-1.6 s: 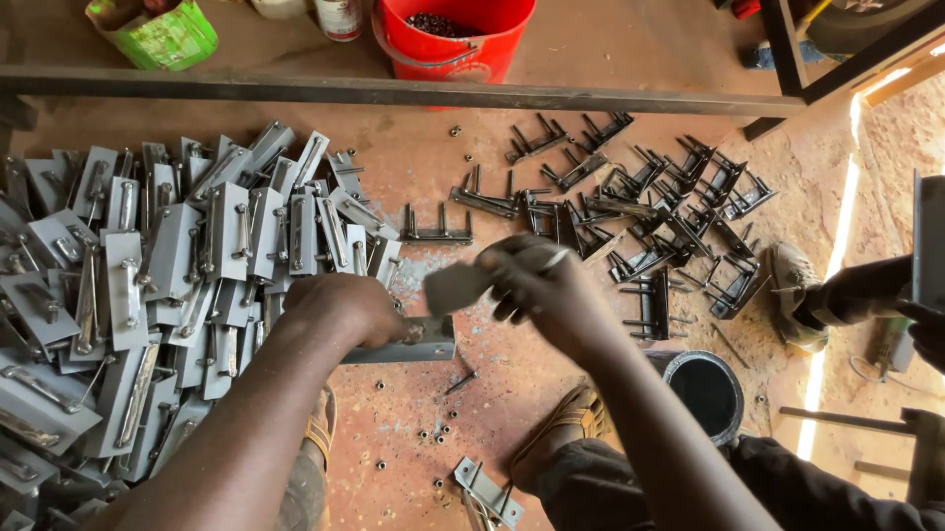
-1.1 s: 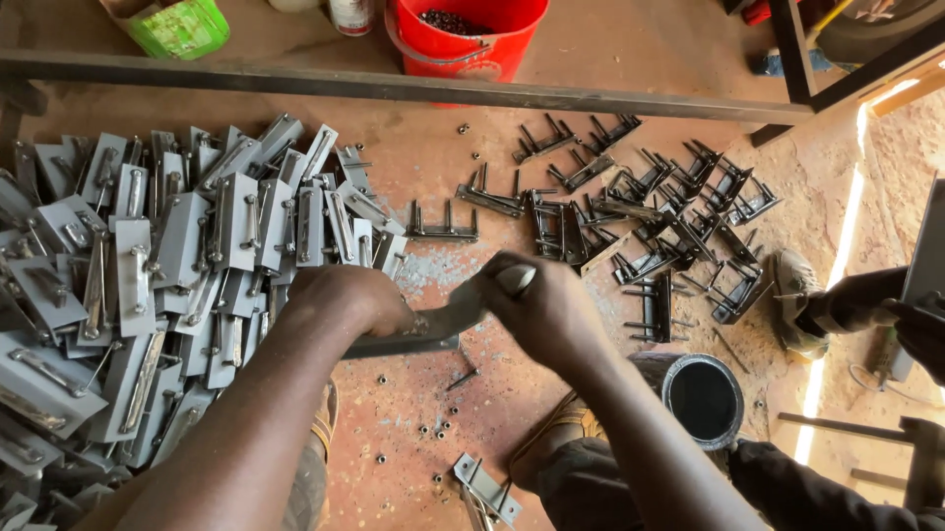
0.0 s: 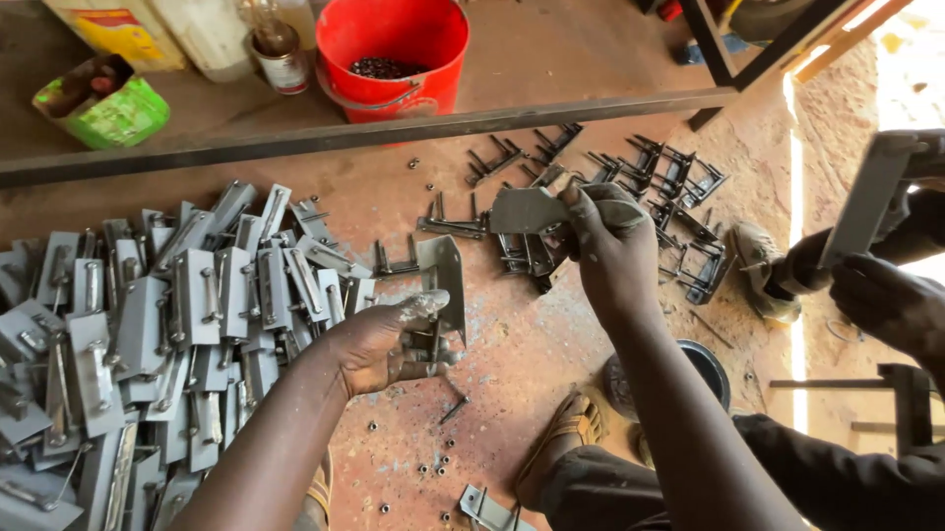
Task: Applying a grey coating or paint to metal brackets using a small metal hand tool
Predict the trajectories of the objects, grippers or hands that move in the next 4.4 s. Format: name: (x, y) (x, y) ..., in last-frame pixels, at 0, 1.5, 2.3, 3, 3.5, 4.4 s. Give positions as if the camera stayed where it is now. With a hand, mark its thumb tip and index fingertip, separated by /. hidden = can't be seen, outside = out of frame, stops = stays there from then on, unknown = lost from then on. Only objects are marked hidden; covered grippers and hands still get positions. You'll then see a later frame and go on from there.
grey-coated paintbrush: (558, 209) (528, 237) (530, 245) (458, 306) (475, 298) (502, 235)
metal angle bracket with bolts: (443, 291) (377, 218) (381, 222) (381, 322) (380, 324) (326, 244)
left hand: (435, 291)/(445, 332) (361, 274)/(305, 203) (369, 284)/(323, 212) (375, 330)/(337, 323) (366, 329)/(333, 325) (268, 217)/(317, 256)
right hand: (561, 189)/(551, 231) (551, 202)/(554, 232) (545, 214)/(546, 231) (447, 280)/(464, 306) (466, 275)/(476, 292) (508, 221)/(510, 229)

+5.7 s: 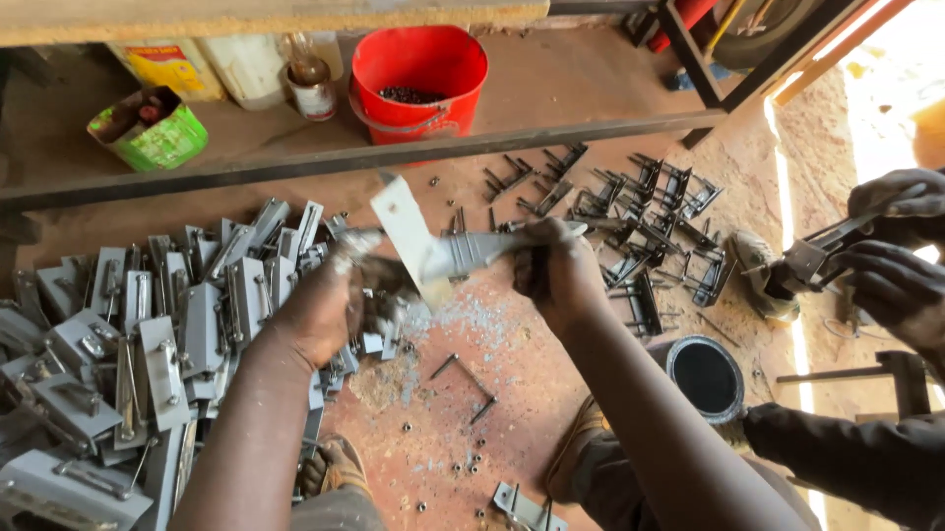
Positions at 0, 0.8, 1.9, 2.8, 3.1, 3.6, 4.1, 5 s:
grey-coated paintbrush: (502, 245) (517, 404) (575, 317) (559, 301) (553, 305) (561, 304) (548, 313) (547, 314)
metal angle bracket with bolts: (412, 240) (393, 251) (442, 249) (456, 249) (451, 245) (458, 248) (453, 247) (479, 259)
metal strip with two bolts: (472, 378) (466, 368) (552, 236) (527, 231) (516, 231) (529, 228) (514, 235) (490, 256)
left hand: (386, 228)/(403, 257) (357, 241)/(389, 257) (416, 221)/(454, 279) (434, 220)/(463, 278) (428, 220)/(455, 279) (432, 226)/(459, 283) (430, 224)/(457, 280) (462, 233)/(478, 288)
right hand: (531, 226)/(525, 235) (471, 372)/(484, 375) (542, 235)/(533, 266) (511, 240)/(514, 267) (510, 239)/(509, 269) (518, 236)/(516, 266) (502, 245)/(501, 278) (482, 280)/(498, 256)

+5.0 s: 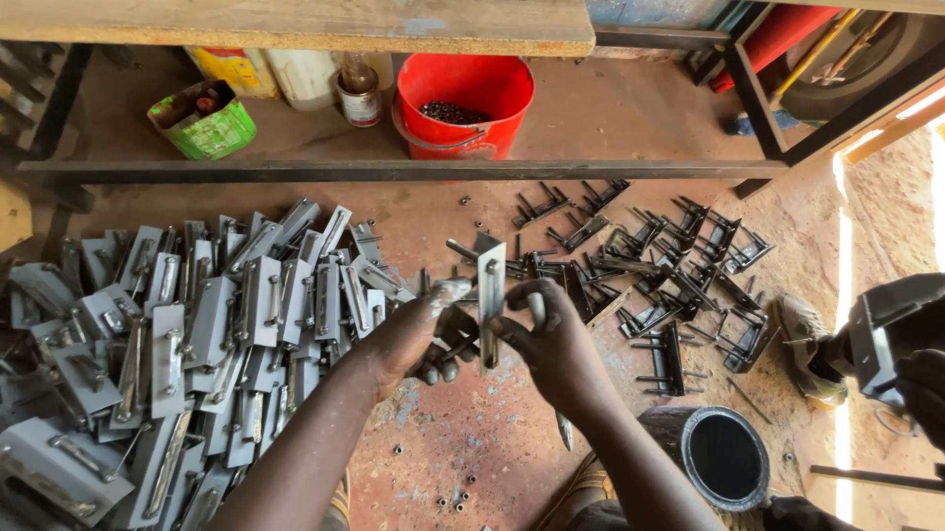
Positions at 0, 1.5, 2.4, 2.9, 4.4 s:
metal angle bracket with bolts: (489, 299) (500, 350) outside outside hidden
left hand: (471, 275)/(483, 332) (498, 352)/(471, 309) outside outside (471, 425)/(461, 403)
right hand: (487, 324)/(510, 300) (476, 375)/(483, 345) (516, 434)/(493, 416) unknown

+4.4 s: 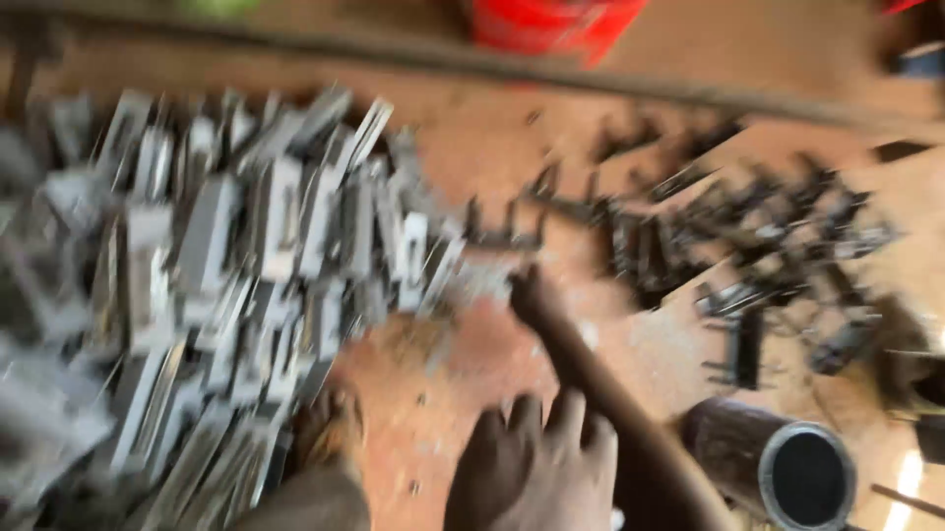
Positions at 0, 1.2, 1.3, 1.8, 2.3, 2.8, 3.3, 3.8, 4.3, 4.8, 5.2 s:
grey-coated paintbrush: hidden (576, 419) (629, 391) (733, 411) (837, 486) (772, 449) (824, 484) (849, 498) (936, 307) (719, 255) (708, 263)
metal angle bracket with bolts: (503, 237) (542, 293) (564, 251) (619, 211) (516, 273) (487, 287) (488, 253) (533, 253) (576, 238) (530, 243) (523, 246)
left hand: (561, 454)/(548, 419) (582, 343)/(565, 331) (584, 332)/(558, 323) (617, 308)/(618, 293) (568, 345)/(570, 338) (539, 355)/(563, 338) (507, 346)/(538, 303) (568, 313)/(559, 305) (548, 255)/(540, 257) (529, 263)/(526, 257) (565, 243)/(566, 273)
right hand: (518, 325)/(514, 334) (550, 359)/(554, 344) (606, 319)/(605, 304) (687, 314)/(669, 309) (817, 455)/(823, 443) (769, 463)/(756, 445) (850, 490)/(854, 495) outside/(854, 499) outside (815, 223)/(778, 245) (755, 246)/(752, 257)

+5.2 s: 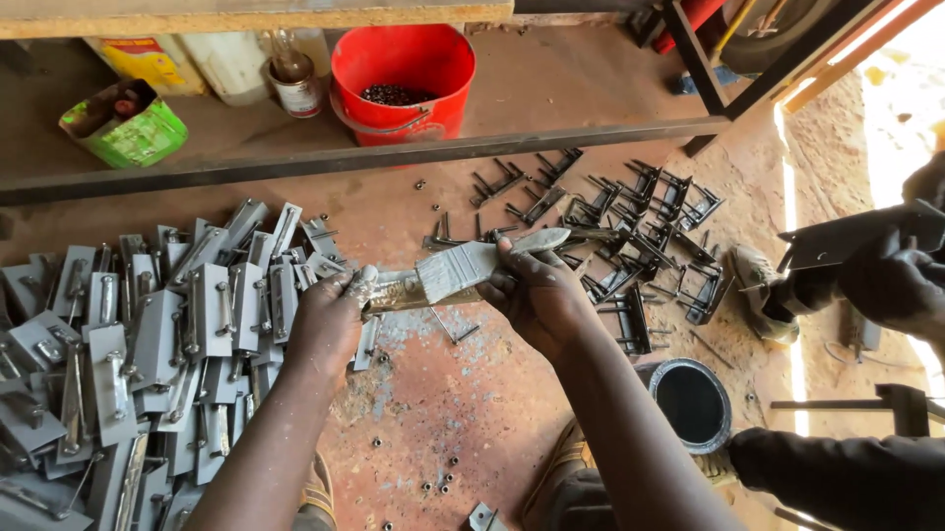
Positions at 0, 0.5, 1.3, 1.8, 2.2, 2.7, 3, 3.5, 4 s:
grey-coated paintbrush: (484, 261) (451, 266) (451, 266) (518, 239) (529, 241) (472, 251) (541, 236) (463, 257) (453, 259)
metal angle bracket with bolts: (418, 289) (403, 297) (415, 295) (408, 285) (395, 276) (423, 295) (408, 286) (410, 275) (409, 270)
left hand: (368, 270)/(382, 289) (367, 268)/(382, 297) (375, 269)/(391, 287) (338, 268)/(353, 279) (321, 264)/(335, 268) (365, 276)/(380, 289) (343, 276)/(351, 287) stops
right hand: (503, 243)/(512, 251) (458, 249)/(469, 252) (453, 254)/(462, 250) (507, 230)/(520, 225) (526, 231)/(536, 225) (470, 238)/(478, 230) (530, 228)/(546, 216) (460, 253)/(465, 238) (459, 255)/(461, 242)

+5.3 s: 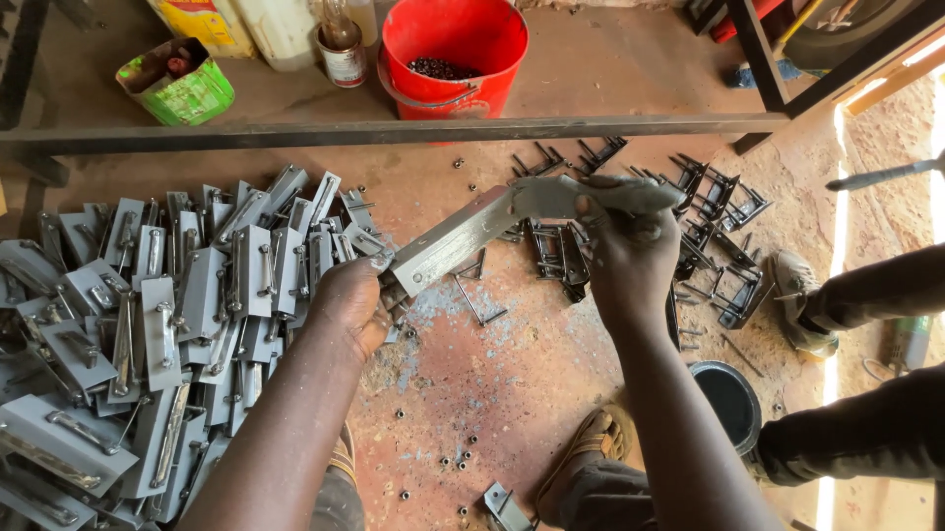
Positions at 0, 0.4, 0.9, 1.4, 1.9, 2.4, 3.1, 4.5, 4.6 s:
grey-coated paintbrush: (588, 198) (475, 254) (616, 203) (605, 201) (531, 229) (472, 260) (536, 235) (547, 281) (545, 281)
metal angle bracket with bolts: (450, 242) (433, 235) (448, 246) (442, 244) (446, 246) (447, 237) (456, 261) (459, 237) (455, 227)
left hand: (393, 254)/(395, 257) (366, 256)/(368, 263) (385, 249)/(387, 260) (377, 252)/(377, 263) (382, 250)/(384, 255) (379, 257)/(378, 259) (397, 239)/(409, 251) (385, 255)/(380, 254) (395, 251)/(391, 244)
right hand: (571, 198)/(588, 195) (470, 260)/(478, 261) (611, 195)/(623, 188) (611, 196)/(619, 188) (527, 230)/(538, 213) (475, 259)/(476, 245) (533, 217)/(540, 217) (518, 253)/(517, 242) (519, 255)/(515, 245)

